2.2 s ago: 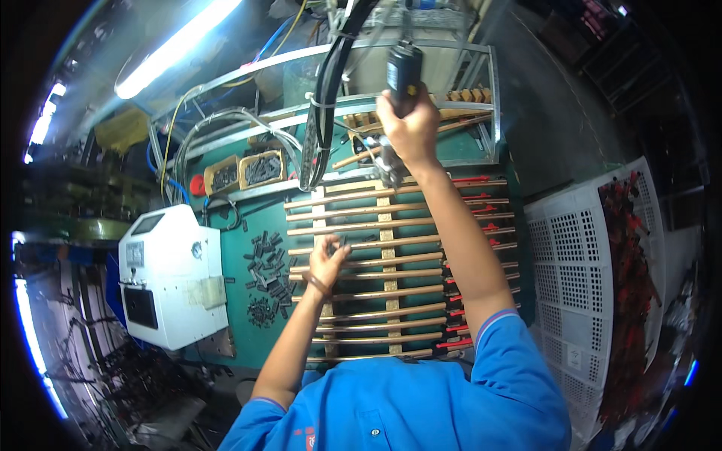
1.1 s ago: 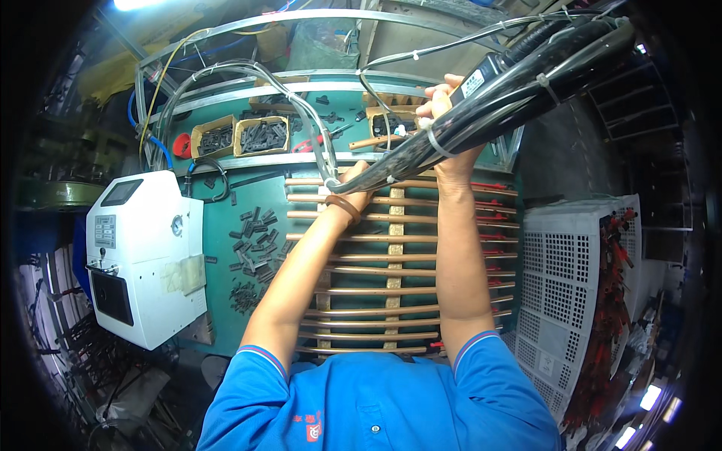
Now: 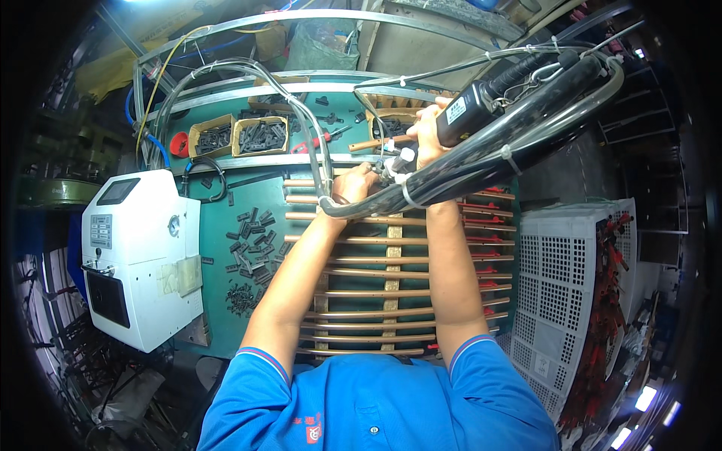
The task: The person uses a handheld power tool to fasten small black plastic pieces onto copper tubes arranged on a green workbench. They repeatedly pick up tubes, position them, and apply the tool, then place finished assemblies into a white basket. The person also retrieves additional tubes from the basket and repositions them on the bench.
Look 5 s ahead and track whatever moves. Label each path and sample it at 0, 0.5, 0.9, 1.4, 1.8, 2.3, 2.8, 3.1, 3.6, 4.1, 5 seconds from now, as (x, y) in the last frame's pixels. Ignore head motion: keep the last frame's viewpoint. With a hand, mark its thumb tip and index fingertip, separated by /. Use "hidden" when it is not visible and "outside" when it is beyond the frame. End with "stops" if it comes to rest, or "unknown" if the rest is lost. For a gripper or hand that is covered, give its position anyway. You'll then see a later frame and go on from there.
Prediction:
black power screwdriver: (457, 121) (449, 126) (438, 121) (424, 158) (429, 156) (436, 147) (520, 150) (512, 169) (485, 216) (477, 223) (471, 241)
left hand: (378, 187)/(378, 174) (373, 184)/(371, 179) (378, 188)/(366, 183) (377, 177)/(366, 165) (375, 183)/(371, 169) (380, 180)/(377, 169) (365, 227)/(365, 207) (350, 244)/(356, 232) (218, 256)/(218, 258) (249, 285)/(245, 282) (235, 271)/(228, 267)
right hand: (416, 115)/(433, 108) (406, 121)/(430, 108) (402, 130)/(416, 122) (393, 146)/(411, 137) (399, 143)/(415, 133) (405, 138)/(418, 128) (493, 131)/(508, 112) (479, 153)/(495, 132) (469, 190)/(472, 189) (457, 197)/(462, 192) (448, 220)/(464, 200)

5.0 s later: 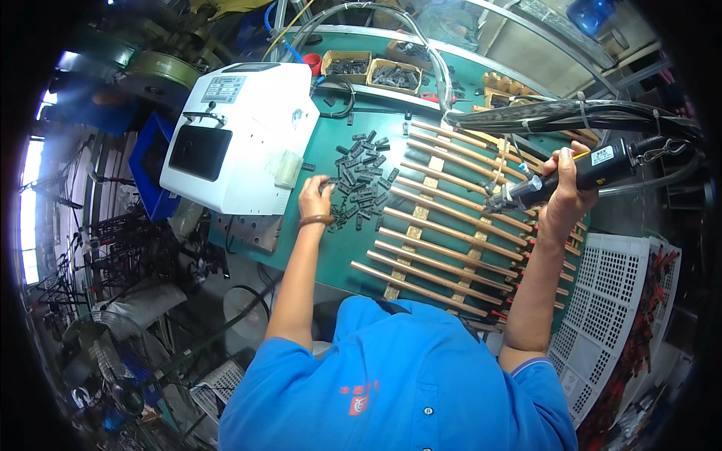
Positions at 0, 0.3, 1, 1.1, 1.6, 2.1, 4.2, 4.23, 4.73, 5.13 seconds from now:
black power screwdriver: (575, 175) (578, 177) (581, 177) (579, 176) (573, 185) (574, 186) (585, 193) stops
handful of black plastic clips: hidden (354, 158) (353, 149) (356, 157) hidden hidden (436, 209) (436, 209) (443, 209) (447, 211)
left hand: (330, 186)/(325, 180) (358, 160)/(356, 158) (354, 154)/(352, 153) (365, 155)/(367, 145) (452, 218)/(454, 225) (458, 219)/(460, 224) (442, 213)/(445, 201) (441, 212)/(444, 201) (442, 202)/(441, 203) (444, 208)/(444, 204)
right hand: (562, 152)/(573, 143) (562, 155)/(573, 144) (561, 159)/(573, 149) (558, 158)/(572, 150) (547, 165)/(563, 155) (549, 169)/(562, 156) (573, 167)/(590, 158) (574, 167)/(590, 158) (577, 165)/(595, 156) (571, 170)/(588, 161)

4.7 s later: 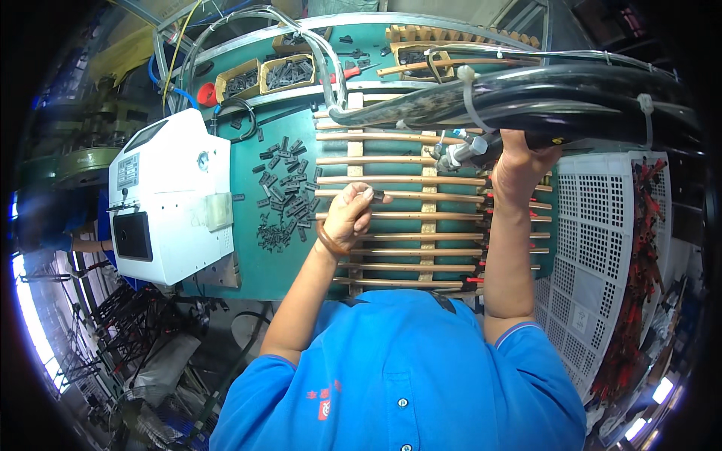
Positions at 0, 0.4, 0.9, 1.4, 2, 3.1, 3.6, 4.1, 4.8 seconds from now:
black power screwdriver: (521, 140) (522, 142) (526, 105) (521, 61) (503, 69) (487, 79) (477, 79) (476, 72) (475, 68)
handful of black plastic clips: (373, 196) (380, 196) (392, 159) hidden hidden hidden hidden hidden hidden
left hand: (369, 190)/(369, 190) (375, 194)/(374, 189) (404, 160)/(405, 148) (406, 129)/(403, 121) (408, 131)/(407, 124) (406, 132)/(405, 126) (409, 132)/(406, 127) (409, 129)/(407, 123) (402, 122)/(399, 117)
right hand: (503, 107)/(525, 89) (497, 116)/(518, 97) (495, 77)/(518, 65) (477, 58)/(492, 48) (465, 60)/(481, 45) (448, 69)/(469, 53) (444, 79)/(455, 61) (475, 80)/(462, 59) (443, 70)/(455, 58)

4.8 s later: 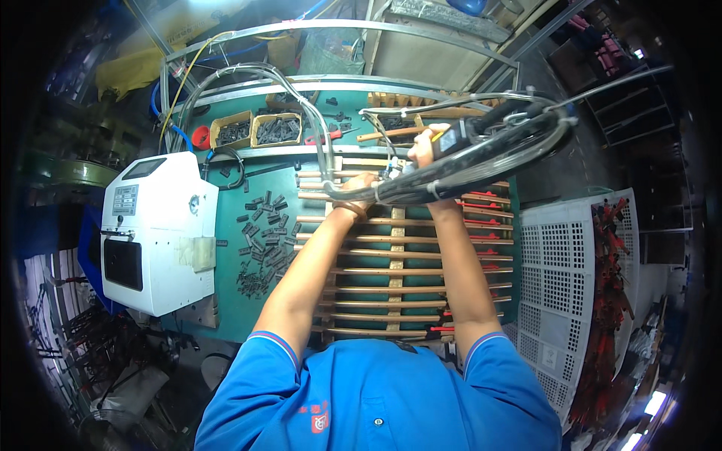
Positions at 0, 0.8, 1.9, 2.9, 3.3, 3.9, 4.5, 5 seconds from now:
black power screwdriver: (447, 143) (501, 178) (486, 187) (482, 178) (485, 178) (497, 153) (476, 157) (462, 163)
handful of black plastic clips: hidden (372, 234) (373, 214) (369, 218) (369, 210) hidden hidden hidden
left hand: (380, 185)/(378, 180) (372, 233)/(374, 218) (366, 204)/(367, 215) (370, 218)/(365, 212) (371, 217)/(380, 204) (385, 199)/(377, 191) (382, 209)/(384, 200) (383, 211)/(384, 202)
right hand: (419, 145)/(430, 133) (470, 161)/(480, 152) (465, 163)/(486, 150) (465, 161)/(480, 158) (468, 163)/(485, 158) (456, 157)/(470, 149) (445, 149)/(459, 134) (432, 152)/(452, 139)

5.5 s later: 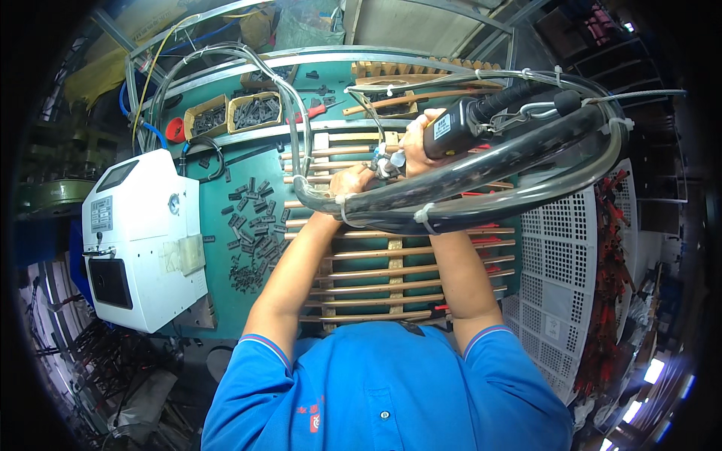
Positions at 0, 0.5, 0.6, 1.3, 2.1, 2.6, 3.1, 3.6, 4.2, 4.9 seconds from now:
black power screwdriver: (444, 133) (442, 117) (480, 120) (514, 170) (501, 175) (481, 148) (470, 150) (454, 157) (445, 155) (524, 199)
left hand: (373, 184)/(373, 176) (374, 179)/(370, 169) (367, 173)/(359, 159) (374, 212)/(371, 196) (372, 203)/(373, 193) (380, 201)/(380, 193) (380, 201)/(379, 187) (381, 195)/(378, 182) (381, 202)/(376, 184) (267, 254)/(253, 234)
right hand: (408, 130)/(429, 113) (409, 127)/(420, 116) (446, 114)/(463, 101) (479, 145)/(490, 133) (476, 149)/(500, 132) (436, 153)/(457, 134) (433, 160)/(446, 137) (416, 174)/(420, 155) (413, 161)/(421, 153) (503, 175)/(518, 155)

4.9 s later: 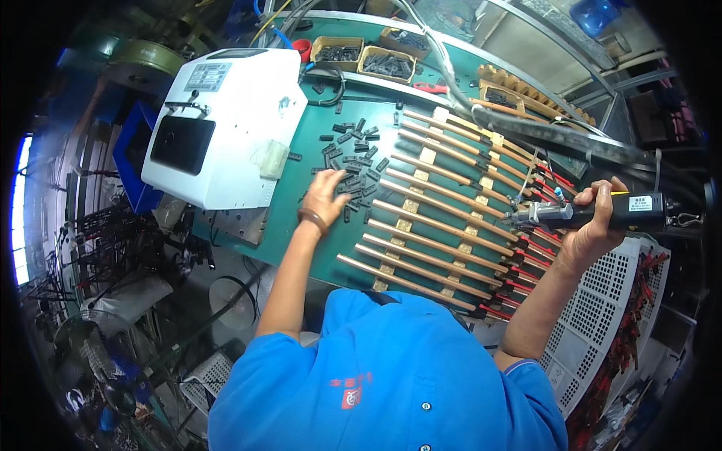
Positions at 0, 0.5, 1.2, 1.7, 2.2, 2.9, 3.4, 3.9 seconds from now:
black power screwdriver: (609, 211) (608, 219) (605, 216) (602, 213) (598, 214) (591, 211) stops
handful of black plastic clips: (351, 186) (360, 178) (361, 170) (341, 169) (346, 188) (439, 240) hidden hidden
left hand: (346, 194)/(342, 169) (372, 191)/(369, 176) (370, 177)/(364, 169) (330, 158)/(343, 157) (346, 180)/(350, 168) (457, 226)/(457, 225) (449, 224)/(451, 222) (446, 226)/(450, 222)
right hand: (601, 186)/(612, 177) (593, 193)/(606, 183) (586, 190)/(602, 181) (588, 187)/(602, 177) (582, 188)/(595, 178) (570, 186)/(583, 175) stops

